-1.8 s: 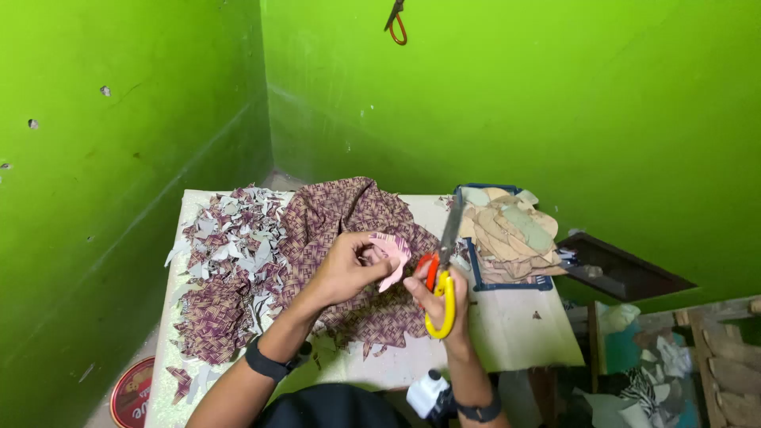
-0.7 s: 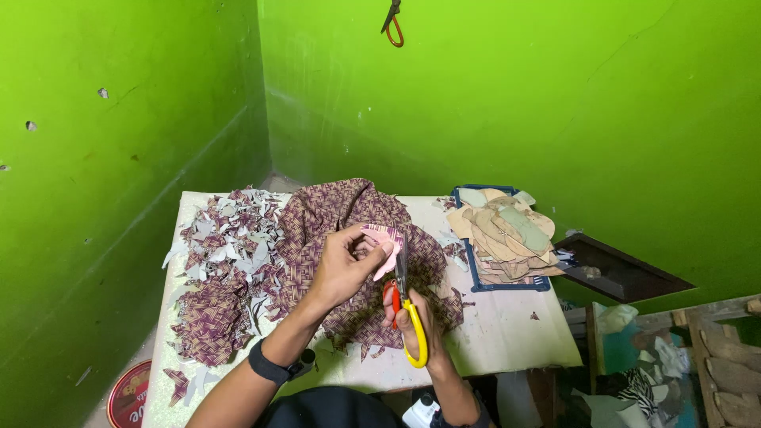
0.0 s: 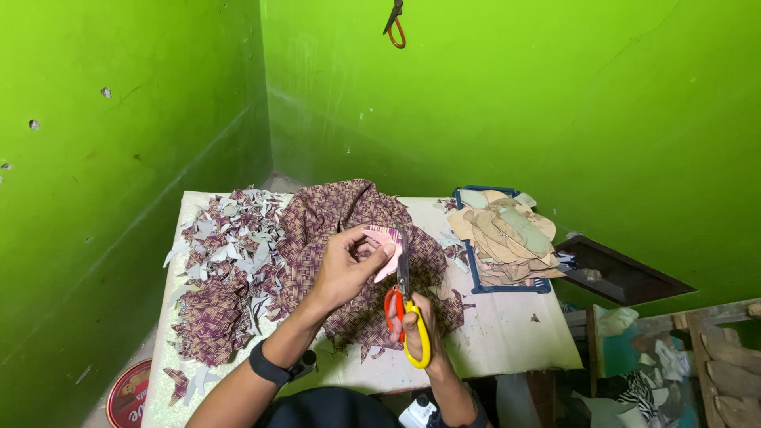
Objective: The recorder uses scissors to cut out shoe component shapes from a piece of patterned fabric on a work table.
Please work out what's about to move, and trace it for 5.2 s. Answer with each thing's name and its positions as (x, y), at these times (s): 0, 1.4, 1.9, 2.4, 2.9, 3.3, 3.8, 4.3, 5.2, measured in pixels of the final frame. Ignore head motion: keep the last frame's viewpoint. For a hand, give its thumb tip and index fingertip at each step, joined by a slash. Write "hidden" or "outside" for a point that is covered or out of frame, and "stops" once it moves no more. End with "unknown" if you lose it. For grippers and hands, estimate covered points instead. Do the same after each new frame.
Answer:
scissors with red and yellow handles: (404, 297) (410, 305) (411, 302) (419, 292) (443, 281) (434, 286) (407, 304) stops
pink butterfly-shaped template: (386, 253) (380, 264) (389, 261) (398, 255) (396, 285) (392, 266) (389, 260) (387, 263) (388, 268)
small patterned fabric cutout: (383, 232) (376, 250) hidden hidden hidden hidden hidden hidden hidden
left hand: (390, 249)/(393, 244) (384, 267)/(377, 265) (393, 257)/(389, 259) (398, 252)/(394, 255) (401, 289)/(394, 287) (395, 262)/(395, 261) (393, 255)/(391, 255) (389, 257)/(388, 256) (395, 264)/(392, 265)
right hand: (414, 323)/(394, 315) (414, 338)/(406, 322) (414, 331)/(402, 314) (417, 311)/(408, 309) (410, 290)/(421, 282) (407, 289)/(414, 285) (406, 320)/(394, 312) (409, 322)/(402, 321) (410, 323)/(405, 323)

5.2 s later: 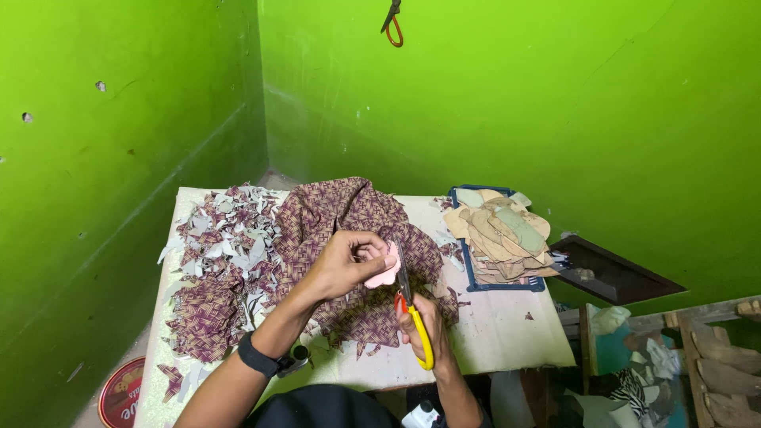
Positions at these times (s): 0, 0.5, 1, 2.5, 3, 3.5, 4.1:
scissors with red and yellow handles: (408, 302) (406, 305) (406, 303) (470, 268) (464, 271) (420, 312) (440, 316)
pink butterfly-shaped template: (385, 266) (385, 268) (391, 271) (464, 271) (457, 274) (412, 286) (421, 323)
left hand: (392, 262)/(389, 263) (390, 263)/(389, 264) (394, 265)/(393, 266) (468, 265)/(466, 264) (460, 278)/(446, 248) (413, 292)/(403, 283) (420, 328)/(409, 326)
right hand: (407, 321)/(402, 321) (408, 322)/(400, 325) (410, 321)/(395, 315) (465, 275)/(476, 265) (466, 273)/(476, 265) (442, 311)/(445, 299) (433, 323)/(420, 308)

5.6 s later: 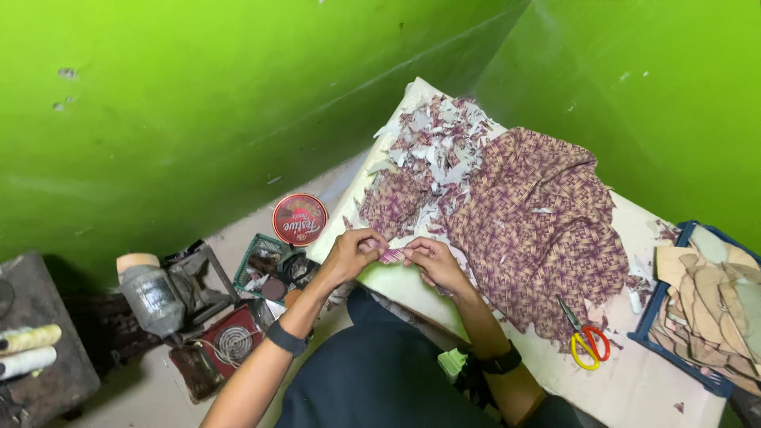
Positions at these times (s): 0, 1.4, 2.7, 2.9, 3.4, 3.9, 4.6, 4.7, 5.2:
scissors with red and yellow handles: (579, 332) (579, 332) (579, 332) (579, 332) (577, 316) (656, 318) (641, 317) (640, 321) (597, 311)
pink butterfly-shaped template: (394, 254) (422, 214) (532, 345) (561, 342) (580, 322) (631, 327) (630, 352) (629, 344) (625, 308)
large purple patterned fabric: (537, 226) (537, 226) (537, 226) (537, 226) (537, 226) (537, 226) (542, 225) (544, 226) (579, 233)
small patterned fabric cutout: (390, 257) (434, 211) hidden hidden hidden hidden hidden hidden hidden
left hand: (380, 253)/(382, 247) (421, 217)/(415, 211) (521, 334)/(517, 332) (544, 329)/(544, 329) (568, 315)/(568, 315) (611, 316)/(610, 317) (502, 270)/(501, 275) (501, 264)/(503, 271) (559, 267)/(560, 267)
right hand: (408, 251)/(405, 253) (426, 219)/(435, 202) (572, 377)/(581, 375) (602, 360)/(611, 346) (604, 331)/(609, 324) (650, 340)/(662, 332) (637, 338)/(648, 327) (636, 340)/(647, 332) (596, 339)/(620, 314)

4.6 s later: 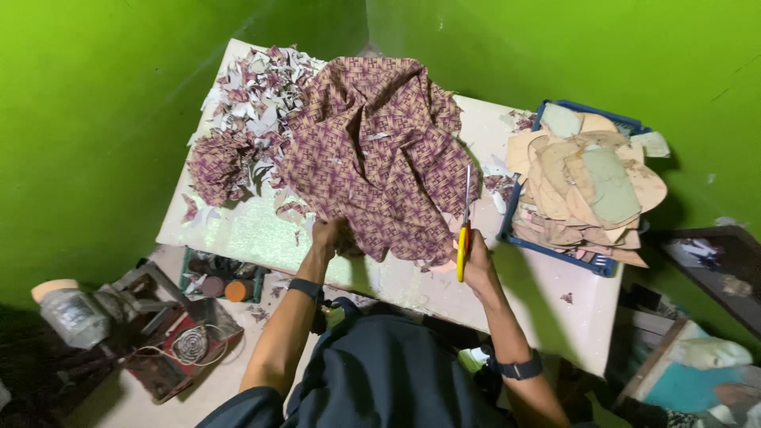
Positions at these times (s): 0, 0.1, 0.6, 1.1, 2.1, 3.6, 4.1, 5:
scissors with red and yellow handles: (465, 228) (466, 232) (441, 233) (432, 213) (345, 200) (450, 175) (456, 163) (411, 158)
pink butterfly-shaped template: (445, 266) (447, 259) (456, 223) hidden hidden hidden hidden hidden
large purple patterned fabric: (375, 160) (373, 160) (371, 158) (381, 159) (329, 158) (375, 133) (364, 134) (366, 140)
left hand: (342, 216)/(345, 221) (336, 210)/(340, 217) (347, 199)/(360, 198) (282, 169)/(300, 166) (275, 192)/(291, 191) (370, 182)/(377, 177) (363, 175)/(372, 185) (355, 176)/(359, 189)
right hand: (450, 251)/(459, 237) (451, 252)/(460, 242) (429, 261)/(455, 230) (422, 237)/(429, 222) (323, 220)/(342, 216) (415, 196)/(431, 190) (422, 207)/(437, 180) (383, 183)/(400, 168)

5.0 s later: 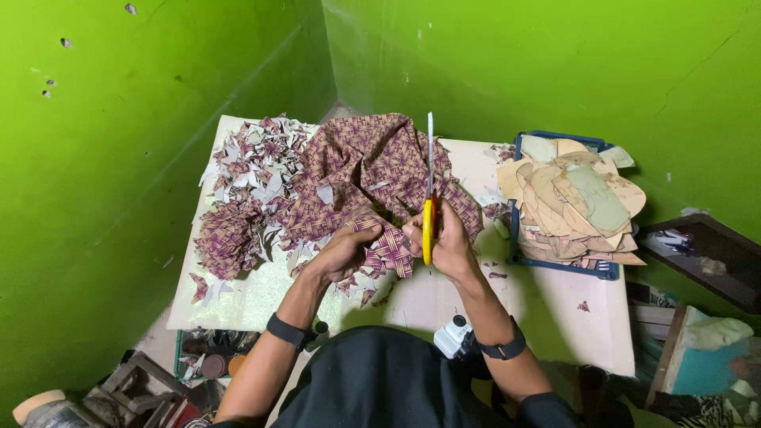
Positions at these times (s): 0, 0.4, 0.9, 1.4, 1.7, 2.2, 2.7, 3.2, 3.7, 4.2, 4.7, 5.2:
scissors with red and yellow handles: (429, 202) (428, 210) (403, 215) (425, 213) (430, 200) (423, 199) (423, 201) (428, 203) (432, 206) (452, 207) (425, 260) (405, 266)
pink butterfly-shaped template: hidden (397, 232) (377, 239) (381, 220) (388, 223) (387, 222) (389, 223) (395, 226) (401, 229) (392, 218) (387, 184) (381, 190)
large purple patterned fabric: (375, 190) (369, 185) (369, 186) (375, 181) (376, 177) (372, 179) (371, 179) (376, 180) (377, 180) (374, 178) (383, 172) (379, 175)
left hand: (378, 225)/(384, 237) (369, 221)/(379, 230) (359, 220)/(372, 222) (367, 221)/(369, 219) (375, 225)/(377, 229) (365, 218)/(370, 217) (379, 229)/(375, 224) (384, 228)/(382, 220) (388, 233)/(376, 249) (381, 225)/(367, 247) (376, 199)/(379, 198) (373, 203)/(369, 198)
right hand: (407, 228)/(420, 212) (404, 243)/(418, 222) (399, 244)/(401, 219) (409, 224)/(413, 222) (399, 220)/(415, 212) (393, 219)/(412, 206) (393, 220)/(410, 210) (398, 223)/(416, 214) (405, 226)/(421, 216) (423, 223)/(438, 220) (419, 275)/(414, 278) (410, 270)/(391, 281)

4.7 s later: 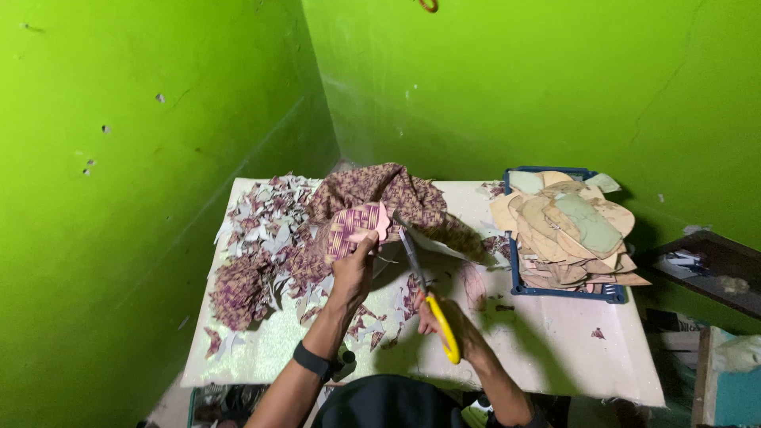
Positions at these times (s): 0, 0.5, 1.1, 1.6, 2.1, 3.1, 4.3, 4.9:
scissors with red and yellow handles: (426, 290) (407, 298) (406, 282) (401, 280) (402, 278) (407, 280) (422, 295) (434, 301)
pink butterfly-shaped template: (379, 222) (374, 228) (386, 230) (384, 226) (384, 223) (387, 232) (399, 251) (399, 259)
large purple patterned fabric: (375, 212) (371, 215) (376, 214) (371, 214) (371, 213) (373, 215) (379, 224) (378, 227)
left hand: (371, 237)/(373, 236) (368, 241)/(364, 237) (378, 244)/(379, 242) (378, 241)/(383, 245) (379, 239)/(388, 243) (381, 244)/(382, 244) (392, 262)/(394, 258) (390, 269)/(393, 266)
right hand: (421, 305)/(418, 309) (412, 301)/(397, 315) (408, 287)/(398, 301) (403, 286)/(394, 297) (405, 285)/(397, 304) (409, 285)/(401, 301) (426, 304)/(421, 322) (440, 304)/(431, 326)

